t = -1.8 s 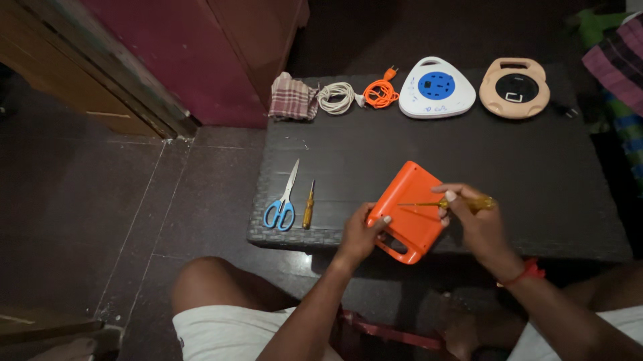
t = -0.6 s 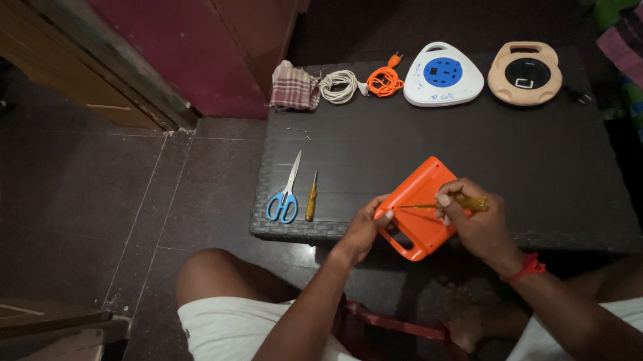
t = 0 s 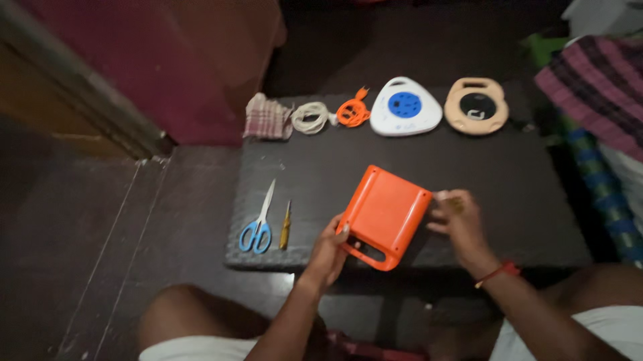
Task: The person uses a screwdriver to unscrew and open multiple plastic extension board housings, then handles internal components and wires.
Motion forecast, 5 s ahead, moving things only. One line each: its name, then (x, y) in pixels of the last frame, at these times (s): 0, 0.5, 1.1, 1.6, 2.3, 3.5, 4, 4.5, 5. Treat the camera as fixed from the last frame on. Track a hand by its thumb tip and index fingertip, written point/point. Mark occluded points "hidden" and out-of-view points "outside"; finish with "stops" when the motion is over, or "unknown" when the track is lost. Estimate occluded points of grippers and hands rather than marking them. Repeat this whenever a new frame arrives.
orange and gray extension board: (385, 215) (394, 254) (385, 259) (384, 253) (382, 262) stops
long yellow screwdriver: (454, 203) (445, 204) (442, 208) (436, 211) (399, 228) (363, 223) (368, 217) (367, 220) (367, 223)
left hand: (349, 225)/(355, 214) (375, 237)/(368, 226) (370, 247)/(358, 231) (369, 233)/(356, 220) (377, 245)/(361, 229) (376, 243)/(360, 232) stops
right hand: (443, 195)/(445, 194) (417, 212)/(434, 210) (418, 221)/(433, 218) (417, 216)/(425, 216) (386, 230)/(384, 219) (355, 234)/(352, 204) (353, 223)/(353, 199) (351, 226)/(351, 203) (367, 222)/(344, 206)

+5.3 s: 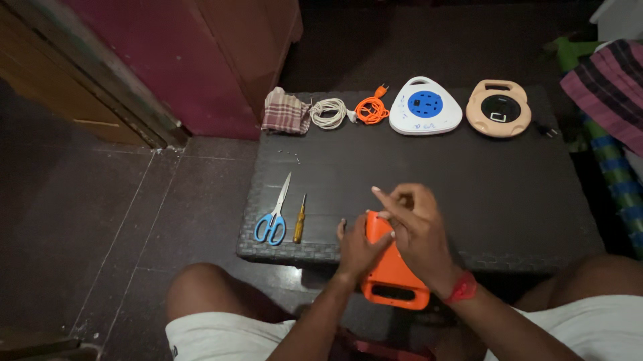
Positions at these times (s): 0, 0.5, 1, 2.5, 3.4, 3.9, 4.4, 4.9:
orange and gray extension board: (394, 261) (397, 265) (397, 264) (397, 222) (397, 225) (398, 223) (398, 224) (404, 217)
long yellow screwdriver: (400, 204) (393, 211) (402, 209) (415, 221) (417, 226) (418, 225) (419, 227) (449, 254)
left hand: (394, 235)/(373, 217) (396, 237)/(377, 225) (398, 236)/(379, 226) (375, 211)/(367, 194) (367, 207)/(364, 202) (367, 210)/(365, 202) (366, 207)/(364, 205) (389, 216)/(383, 225)
right hand: (388, 211)/(376, 189) (393, 209)/(377, 197) (387, 213)/(376, 196) (391, 234)/(398, 200) (391, 233)/(393, 203) (389, 227)/(391, 199) (393, 229)/(394, 204) (417, 198)/(411, 218)

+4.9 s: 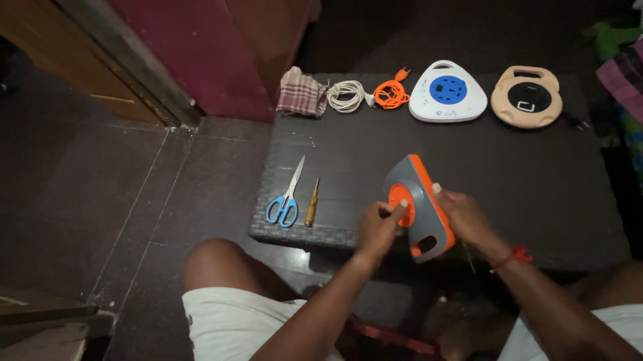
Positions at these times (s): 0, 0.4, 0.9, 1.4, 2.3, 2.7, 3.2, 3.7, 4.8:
orange and gray extension board: (420, 208) (416, 202) (412, 183) (411, 178) (406, 204) (411, 205) (414, 203) (416, 224) (420, 230)
long yellow screwdriver: (465, 248) (466, 257) (454, 246) (461, 235) (424, 234) (458, 212) (463, 211) (462, 207) (442, 202)
left hand: (404, 206)/(398, 215) (411, 210)/(399, 209) (419, 213)/(413, 221) (423, 227)/(422, 212) (391, 221)/(381, 212) (391, 222)/(382, 210) (397, 220)/(383, 206) (398, 209)/(388, 193) (406, 212)/(400, 204)
right hand: (435, 189)/(427, 209) (429, 190)/(430, 222) (434, 201)/(430, 194) (431, 208)/(432, 180) (429, 232)/(418, 219) (446, 216)/(449, 198) (449, 219)/(449, 199) (456, 217)/(442, 196) (440, 201)/(438, 195)

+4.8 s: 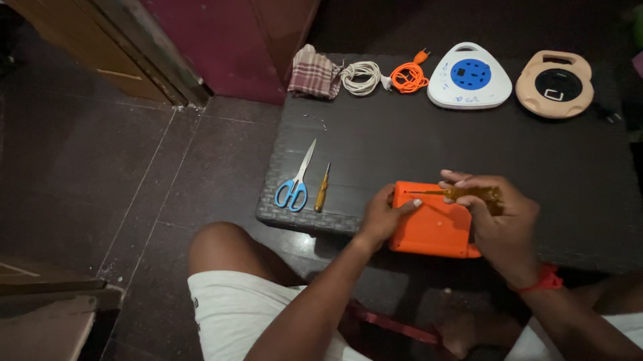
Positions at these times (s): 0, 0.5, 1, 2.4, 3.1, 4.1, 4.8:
orange and gray extension board: (433, 221) (433, 225) (436, 242) (440, 235) stops
long yellow screwdriver: (462, 194) (447, 196) (426, 190) (438, 194) (438, 195) (434, 191) (433, 193)
left hand: (419, 201)/(413, 193) (424, 209)/(415, 193) (426, 211)/(412, 208) stops
right hand: (460, 192)/(459, 186) (432, 201)/(435, 185) (415, 187)/(425, 150) (439, 187)/(441, 171) (436, 190)/(432, 170) (443, 186)/(428, 172) (437, 184)/(435, 162)

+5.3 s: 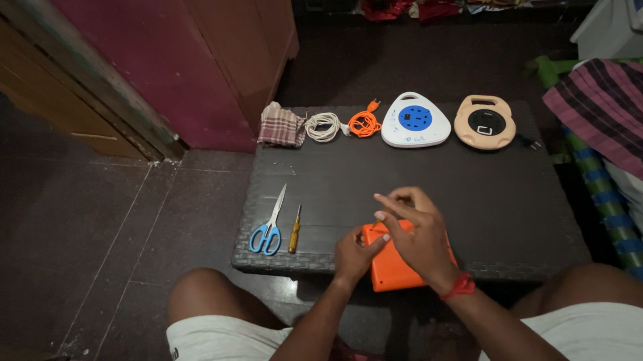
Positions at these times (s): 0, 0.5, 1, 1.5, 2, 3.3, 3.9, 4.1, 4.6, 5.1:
right hand: (381, 213)/(377, 196) (388, 209)/(374, 194) (392, 208)/(381, 193) (384, 212)/(374, 196) (379, 216)/(372, 199) (383, 208)/(372, 191) (394, 210)/(374, 192) (382, 209)/(372, 195) (388, 209)/(375, 197) (390, 206)/(374, 189)

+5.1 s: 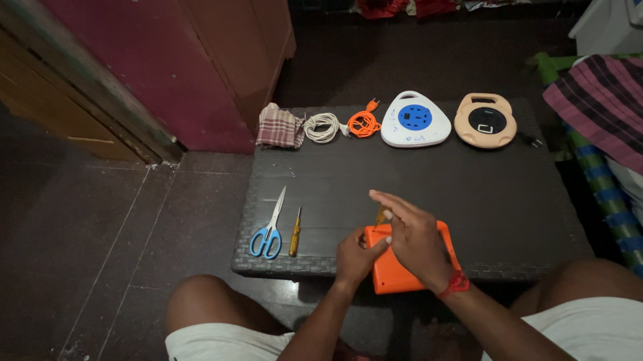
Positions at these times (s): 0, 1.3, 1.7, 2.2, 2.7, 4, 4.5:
orange and gray extension board: (400, 263) (399, 263) (399, 263) (400, 262) (400, 263) (400, 252) (385, 236)
long yellow screwdriver: (380, 217) (378, 215) (378, 216) (378, 219) (377, 220) (459, 189) (463, 214)
left hand: (389, 240)/(379, 238) (387, 239)/(378, 236) (389, 240)/(377, 239) (389, 240)/(378, 236) (390, 241)/(379, 237) (370, 242)/(359, 229) (373, 253)/(360, 248)
right hand: (389, 210)/(372, 193) (392, 216)/(371, 199) (389, 214)/(372, 199) (385, 213)/(374, 199) (380, 216)/(372, 201) (494, 186)/(490, 175) (478, 234)/(481, 224)

